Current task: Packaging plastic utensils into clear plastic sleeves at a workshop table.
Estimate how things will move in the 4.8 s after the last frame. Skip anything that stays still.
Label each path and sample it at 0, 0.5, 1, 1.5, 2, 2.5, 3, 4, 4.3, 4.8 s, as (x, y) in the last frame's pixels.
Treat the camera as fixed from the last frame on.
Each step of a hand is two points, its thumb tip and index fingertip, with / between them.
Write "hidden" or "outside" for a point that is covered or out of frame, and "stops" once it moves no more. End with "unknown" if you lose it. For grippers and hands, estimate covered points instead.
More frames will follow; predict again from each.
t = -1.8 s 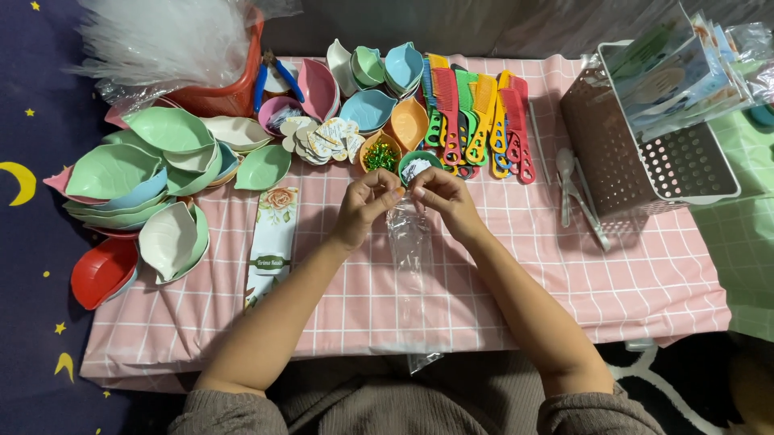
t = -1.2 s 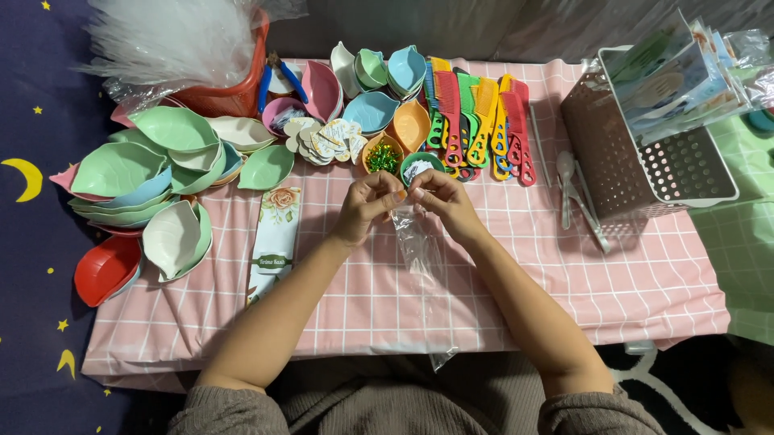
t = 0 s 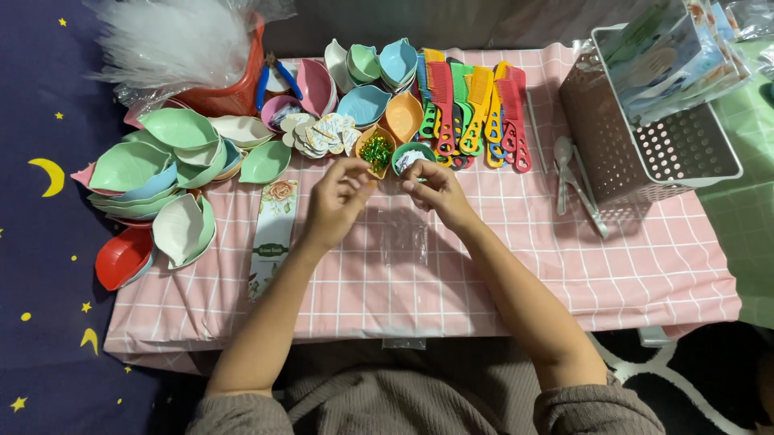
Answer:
clear plastic sleeve: (404, 263) (398, 284) (397, 284) (395, 284) (397, 274) (394, 278) (395, 280) (439, 259) stops
floral thank-you card: (272, 239) (280, 252) (332, 199) (374, 113) (339, 118) (337, 126) (340, 128) (348, 126) (333, 120) (348, 126)
left hand: (374, 183)/(367, 167) (287, 274)/(255, 246) (330, 224)/(329, 206) (370, 158)/(379, 130) (358, 160)/(305, 124) (363, 163)/(353, 153) (364, 166)/(354, 152) (369, 166)/(361, 149) (357, 162)/(346, 145) (370, 168)/(361, 149)
right hand: (405, 184)/(411, 188) (390, 200)/(394, 209) (387, 202)/(392, 210) (380, 204)/(380, 209) (386, 199)/(387, 202) (387, 201)/(385, 200) (386, 204)/(383, 201) (396, 191)/(398, 166) stops

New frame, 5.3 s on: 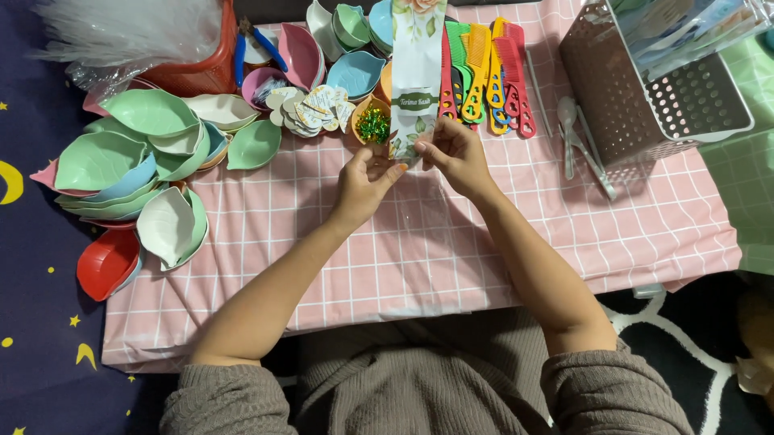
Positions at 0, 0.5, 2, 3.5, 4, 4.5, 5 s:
clear plastic sleeve: (417, 236) (413, 237) (388, 242) (389, 239) (380, 236) (385, 237) (394, 240)
floral thank-you card: (416, 73) (444, 73) (428, 117) (417, 134) (419, 140) (414, 150) (417, 154)
left hand: (403, 165)/(391, 153) (397, 159)/(394, 153) (401, 163)/(388, 144) (396, 161)/(385, 142) (401, 163)/(388, 132) (407, 166)/(404, 169) (408, 174)/(393, 193)
right hand: (413, 146)/(422, 143) (421, 136)/(423, 131) (423, 127)/(423, 117) (412, 147)/(419, 136) (409, 152)/(409, 140) (411, 154)/(414, 141) (422, 125)/(428, 137)

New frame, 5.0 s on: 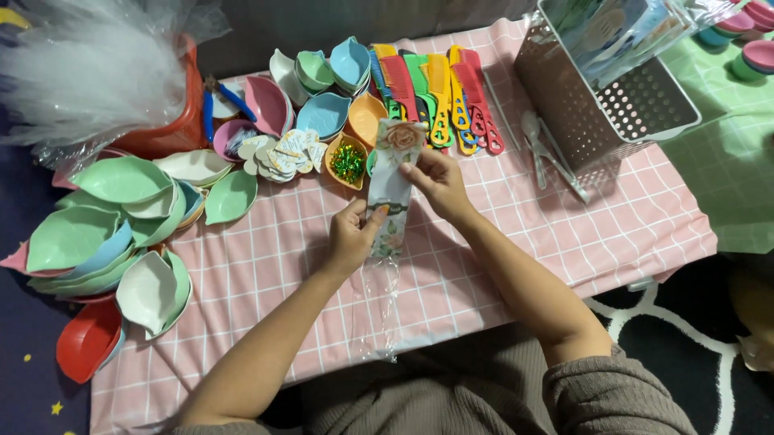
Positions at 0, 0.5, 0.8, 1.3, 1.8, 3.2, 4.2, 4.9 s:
clear plastic sleeve: (381, 275) (379, 275) (379, 270) (376, 252) (376, 250) (377, 251) (379, 243) (382, 243)
floral thank-you card: (392, 188) (387, 204) (380, 219) (380, 202) (379, 200) (382, 202) (380, 195) (380, 195)
white plastic spoon: (536, 147) (536, 147) (536, 147) (536, 147) (529, 131) (416, 116) (392, 167) (383, 197)
left hand: (386, 208)/(374, 229) (387, 208)/(377, 224) (381, 204)/(365, 226) (391, 217)/(383, 203) (389, 214)/(382, 199) (388, 218)/(385, 191) (385, 232)/(364, 173) (388, 229)/(371, 176)
right hand: (392, 162)/(399, 172) (411, 158)/(424, 116) (395, 173)/(378, 143) (404, 152)/(403, 123) (521, 129)/(527, 105) (423, 100)/(441, 69) (395, 136)/(388, 112) (385, 151)/(377, 147)

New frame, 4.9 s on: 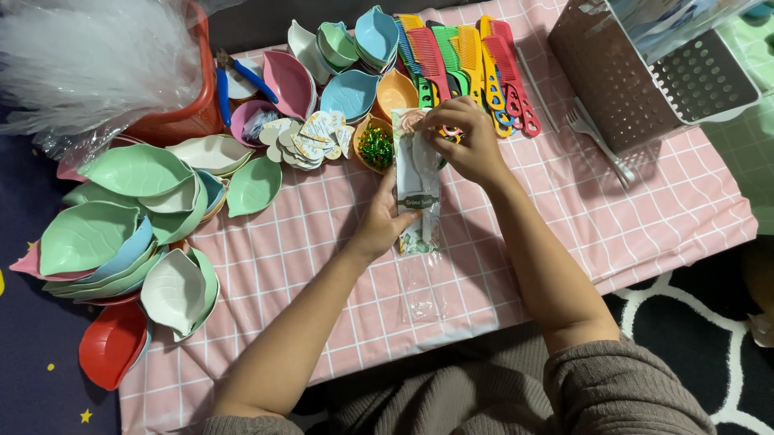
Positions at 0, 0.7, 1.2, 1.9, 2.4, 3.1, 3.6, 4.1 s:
white plastic fork: (599, 144) (611, 160) (565, 104) (463, 123) (428, 168) (424, 189) stops
left hand: (425, 217)/(406, 161) (420, 210)/(403, 160) (422, 212)/(404, 160) (426, 221)/(423, 173) (424, 224)/(413, 170) stops
right hand: (428, 134)/(420, 130) (575, 132)/(561, 108) (584, 70)/(579, 68) (486, 79)/(486, 68) (434, 117)/(430, 103) (420, 142)/(420, 144) (553, 85)/(540, 72) (546, 121)/(555, 93)

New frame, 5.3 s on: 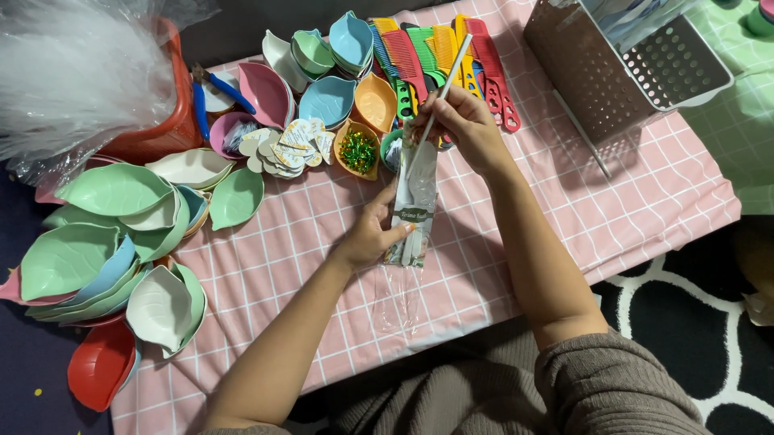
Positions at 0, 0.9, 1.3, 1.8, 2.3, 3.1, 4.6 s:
white plastic chopstick: (437, 106) (403, 187) (402, 198) (403, 199) (403, 200) (401, 201) (407, 202)
white plastic chopstick: (582, 134) (582, 134) (582, 134) (592, 149) (593, 150) hidden (430, 133)
left hand: (417, 236)/(413, 180) (414, 227)/(400, 172) (407, 221)/(392, 171) (411, 229)/(396, 172) (412, 228)/(399, 171) (412, 227)/(397, 171) (417, 235)/(414, 182)
right hand: (435, 99)/(424, 104) (397, 145)/(396, 130) (515, 70)/(507, 63) (554, 118)/(554, 102) (536, 121)/(551, 101) (549, 127)/(554, 109) (440, 103)/(449, 60)

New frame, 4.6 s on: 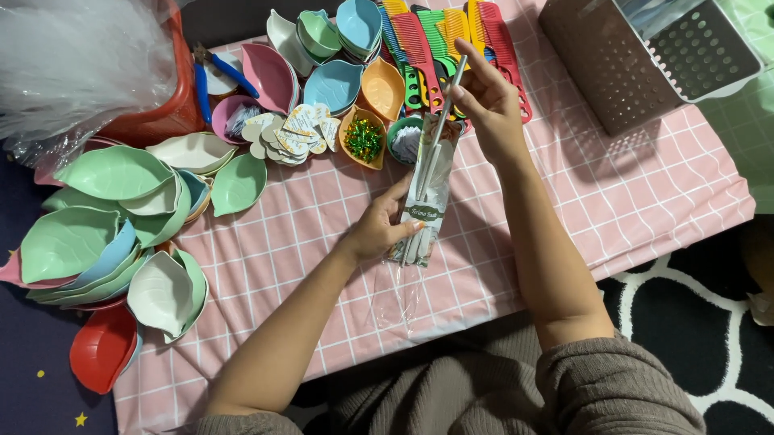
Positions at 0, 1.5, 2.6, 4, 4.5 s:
clear plastic sleeve: (414, 240) (412, 234) (412, 235) (437, 221) (435, 195)
floral thank-you card: (427, 191) (420, 183) (414, 184) (435, 200) (433, 174)
white plastic spoon: (432, 198) (426, 190) (421, 192) (443, 205) (441, 180)
white plastic fork: (423, 201) (418, 193) (412, 195) (435, 211) (433, 185)
white plastic chopstick: (415, 193) (407, 188) (404, 191) (426, 210) (424, 184)
white plastic chopstick: (443, 121) (418, 162) (409, 193) (460, 235) (474, 211)
left hand: (422, 226)/(420, 171) (411, 221)/(407, 159) (415, 208)/(401, 154) (433, 137)/(418, 84) (431, 102)/(391, 35)
right hand: (451, 89)/(462, 44) (421, 120)/(428, 91) (411, 121)/(398, 103) (428, 119)/(424, 112) (437, 126)/(431, 94)

